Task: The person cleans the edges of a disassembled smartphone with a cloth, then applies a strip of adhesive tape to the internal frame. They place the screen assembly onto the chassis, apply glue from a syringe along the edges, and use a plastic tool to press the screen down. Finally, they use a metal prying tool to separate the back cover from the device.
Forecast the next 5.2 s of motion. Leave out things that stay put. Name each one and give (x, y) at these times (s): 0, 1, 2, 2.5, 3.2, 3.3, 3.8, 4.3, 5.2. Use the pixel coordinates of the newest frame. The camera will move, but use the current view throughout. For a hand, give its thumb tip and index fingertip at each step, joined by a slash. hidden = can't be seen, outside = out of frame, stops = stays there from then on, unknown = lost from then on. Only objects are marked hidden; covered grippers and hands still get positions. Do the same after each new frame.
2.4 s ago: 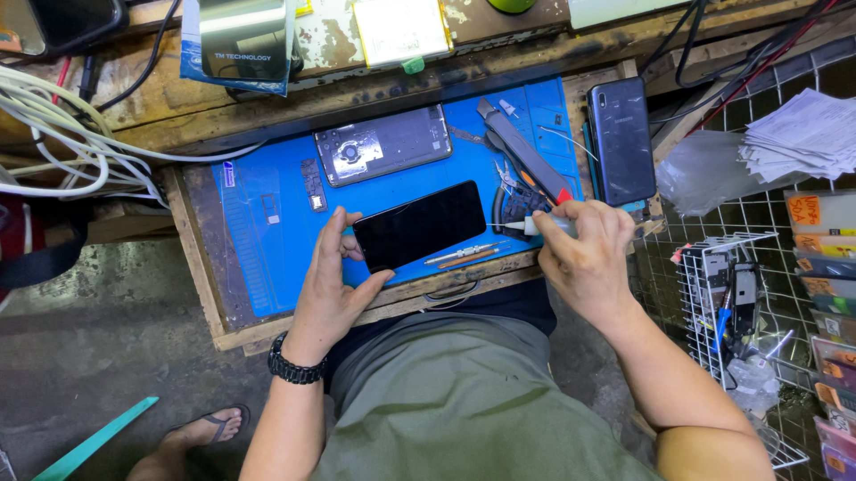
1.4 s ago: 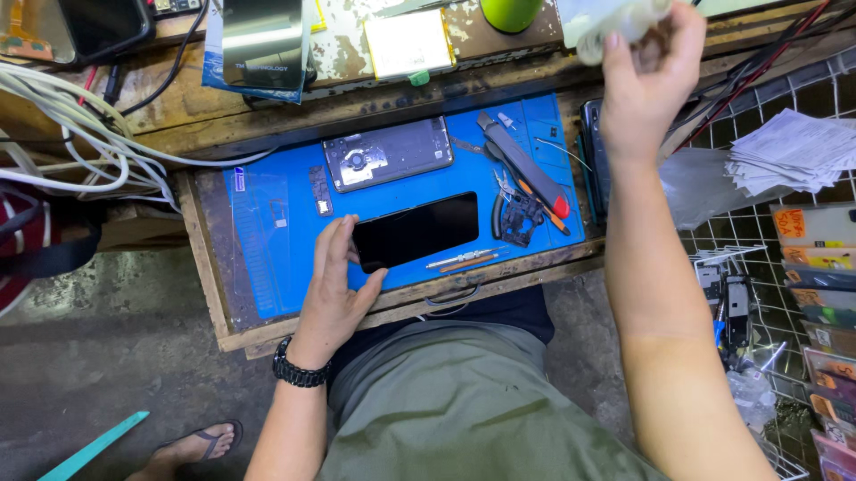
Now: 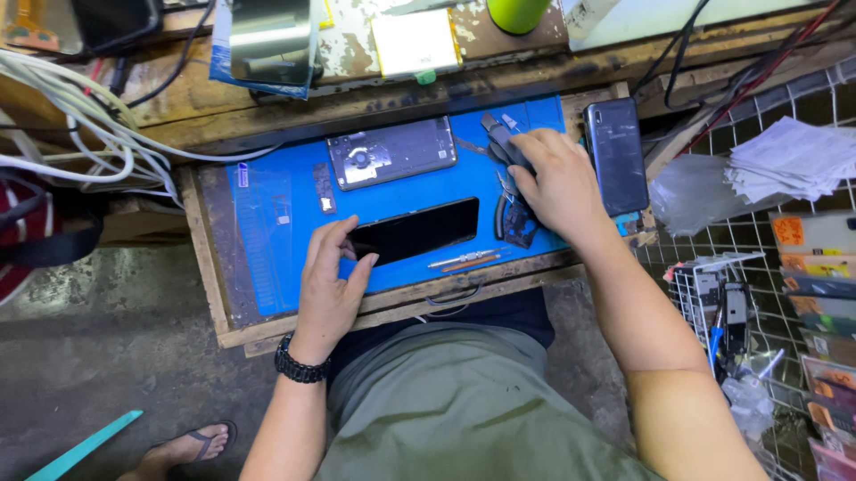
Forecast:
black-screen smartphone: (413, 231) (395, 239) (349, 250) (346, 253) (344, 255) (347, 255) (348, 254) (353, 252) (386, 240)
gray utility knife with red end: (511, 150) (488, 191) (479, 205) (479, 208) (476, 209) (476, 210) (481, 212) (492, 213) (491, 165)
left hand: (373, 259)/(354, 215) (374, 249)/(357, 213) (376, 248)/(366, 220) (377, 249)/(367, 219) (378, 248)/(368, 220) (377, 248)/(369, 221) (378, 250)/(369, 223) (379, 250)/(370, 221) (374, 242)/(358, 213)
right hand: (514, 171)/(516, 142) (470, 205)/(460, 159) (398, 239)/(374, 216) (390, 236)/(374, 217) (388, 240)/(372, 218) (388, 241)/(374, 222) (394, 243)/(382, 226) (398, 239)/(387, 225) (483, 177)/(480, 167)

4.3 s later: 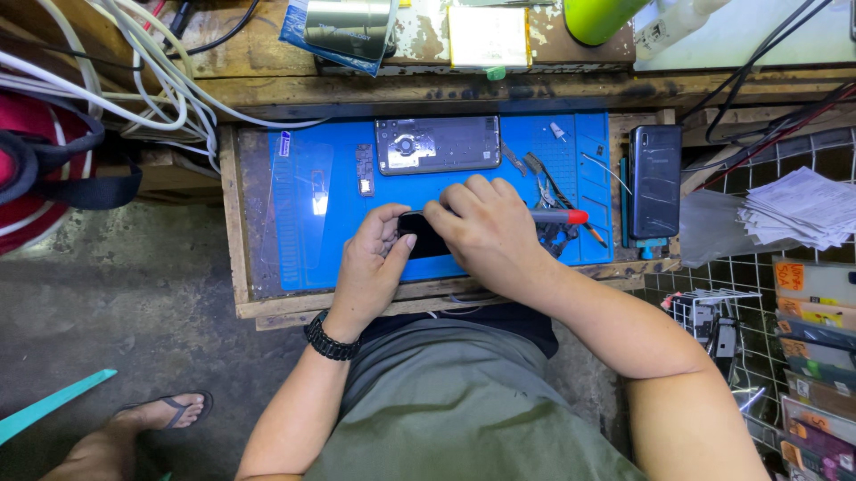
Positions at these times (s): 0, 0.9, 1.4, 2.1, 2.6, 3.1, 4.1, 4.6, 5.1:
black-screen smartphone: (428, 237) (459, 224) (456, 220) (460, 211) stops
gray utility knife with red end: (538, 216) (541, 168) hidden hidden hidden (632, 237) (612, 219) (602, 211) (602, 211)
thin-framed eyeglasses: hidden hidden hidden hidden hidden hidden (557, 202) (477, 242) (475, 270)
left hand: (412, 238)/(408, 208) (410, 230)/(398, 197) (411, 227)/(389, 187) (414, 229)/(397, 200) unknown
right hand: (441, 229)/(432, 214) (536, 179)/(534, 168) (585, 195)/(586, 167) (599, 199)/(620, 174) (577, 193)/(590, 159) (539, 180)/(546, 146) (624, 247)/(592, 182) (536, 251)/(523, 234) (518, 257)/(513, 251)

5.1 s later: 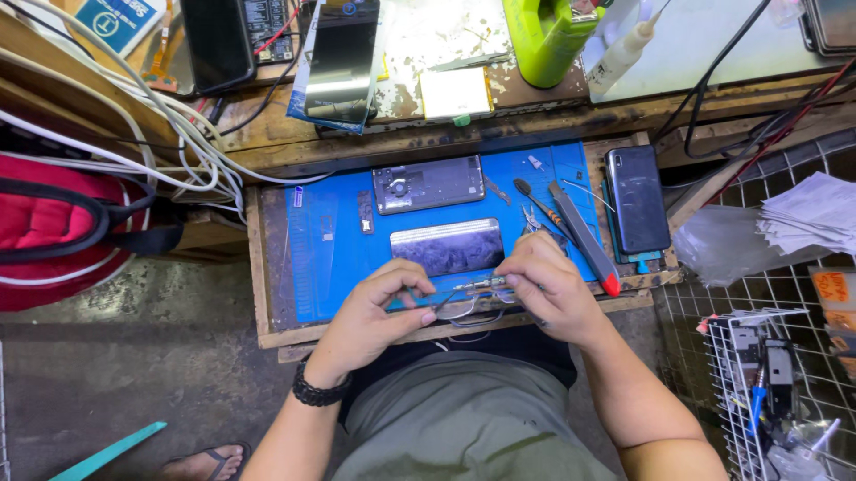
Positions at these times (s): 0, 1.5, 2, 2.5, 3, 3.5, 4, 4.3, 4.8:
black-screen smartphone: (447, 249) (447, 249) (447, 249) (447, 249) (447, 249) (447, 249) (443, 241) (428, 248) (415, 251)
gray utility knife with red end: (584, 238) (584, 238) (584, 238) (584, 238) (584, 238) (566, 198) (531, 207) (537, 246) (512, 225)
thin-framed eyeglasses: (468, 294) (512, 418) (593, 457) hidden hidden hidden hidden hidden hidden
left hand: (430, 317)/(431, 298) (408, 437)/(392, 429) (391, 473)/(373, 446) (340, 402)/(313, 353) (400, 360)/(382, 299) (416, 277)/(394, 224) (415, 278)/(393, 214) (415, 278)/(393, 221) (413, 279)/(391, 224)
right hand: (507, 280)/(502, 275) (720, 445)/(716, 431) (757, 472)/(756, 479) unknown

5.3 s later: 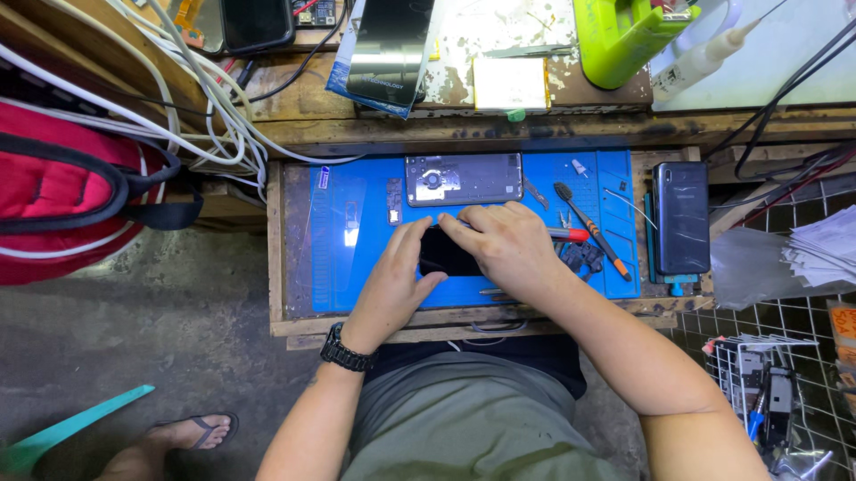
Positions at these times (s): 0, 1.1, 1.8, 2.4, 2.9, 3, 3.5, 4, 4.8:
black-screen smartphone: (455, 253) (459, 251) (478, 245) (464, 249) (452, 250) stops
gray utility knife with red end: (556, 234) (566, 230) (595, 228) (573, 231) (554, 232) (554, 232) (551, 234) (551, 236) (559, 230)
right hand: (468, 241)/(443, 218) (478, 247)/(453, 219) (510, 243)/(483, 218) (486, 250)/(462, 224) (469, 244)/(444, 219) (468, 243)/(443, 219) (466, 247)/(443, 220) (464, 249)/(444, 220) (473, 246)/(449, 220)

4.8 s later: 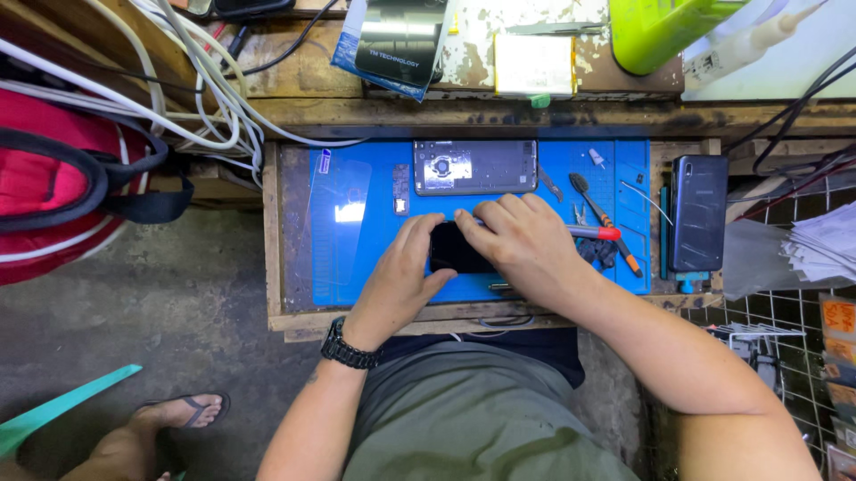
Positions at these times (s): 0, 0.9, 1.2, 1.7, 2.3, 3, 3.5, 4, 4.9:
black-screen smartphone: (461, 250) (479, 249) (484, 248) (491, 248) (492, 252) (486, 252) (499, 223) (522, 207) (507, 210)
gray utility knife with red end: (576, 230) (601, 233) (612, 239) (635, 238) (682, 276) (632, 256) (643, 217) (691, 205) (681, 197)
right hand: (484, 242)/(458, 214) (510, 243)/(485, 217) (523, 244)/(497, 216) (532, 249)/(520, 219) (590, 244)/(582, 222) (542, 248)/(531, 219) (543, 240)/(540, 223) (575, 204)/(579, 187) (554, 211)/(550, 190)

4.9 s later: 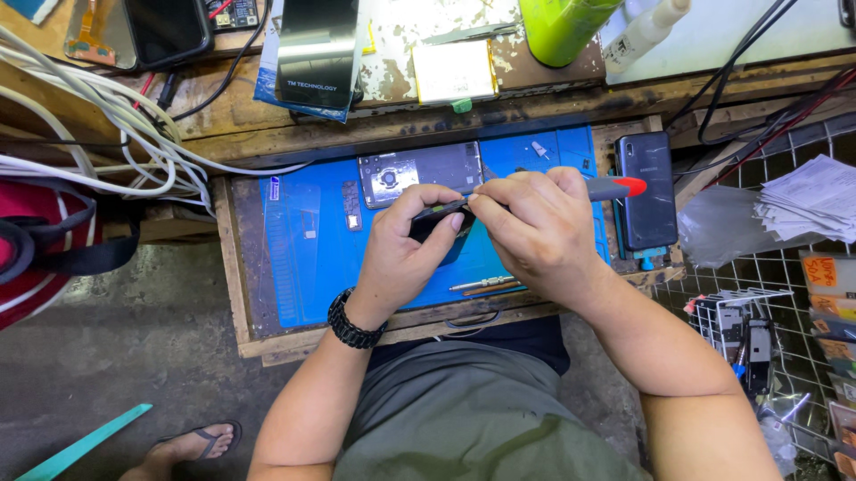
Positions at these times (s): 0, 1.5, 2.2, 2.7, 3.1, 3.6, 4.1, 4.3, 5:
black-screen smartphone: (445, 220) (446, 226) (449, 225) (452, 223) (452, 225) (457, 224) (458, 234) (456, 235) (467, 236)
gray utility knife with red end: (597, 188) (607, 186) (614, 192) (637, 165) (631, 161) (628, 168) (616, 195) (611, 200) (633, 208)
left hand: (459, 218)/(456, 199) (466, 217)/(454, 197) (467, 217)/(456, 198) (472, 225)/(461, 198) (472, 229)/(455, 197) (466, 226)/(464, 208) (459, 226)/(458, 201) (455, 227)/(457, 209) (458, 238)/(461, 222)
right hand: (486, 217)/(472, 199) (488, 211)/(472, 196) (497, 213)/(480, 196) (502, 219)/(483, 202) (497, 217)/(482, 203) (489, 215)/(474, 197) (490, 219)/(470, 196) (489, 228)/(472, 199) (494, 236)/(487, 224)

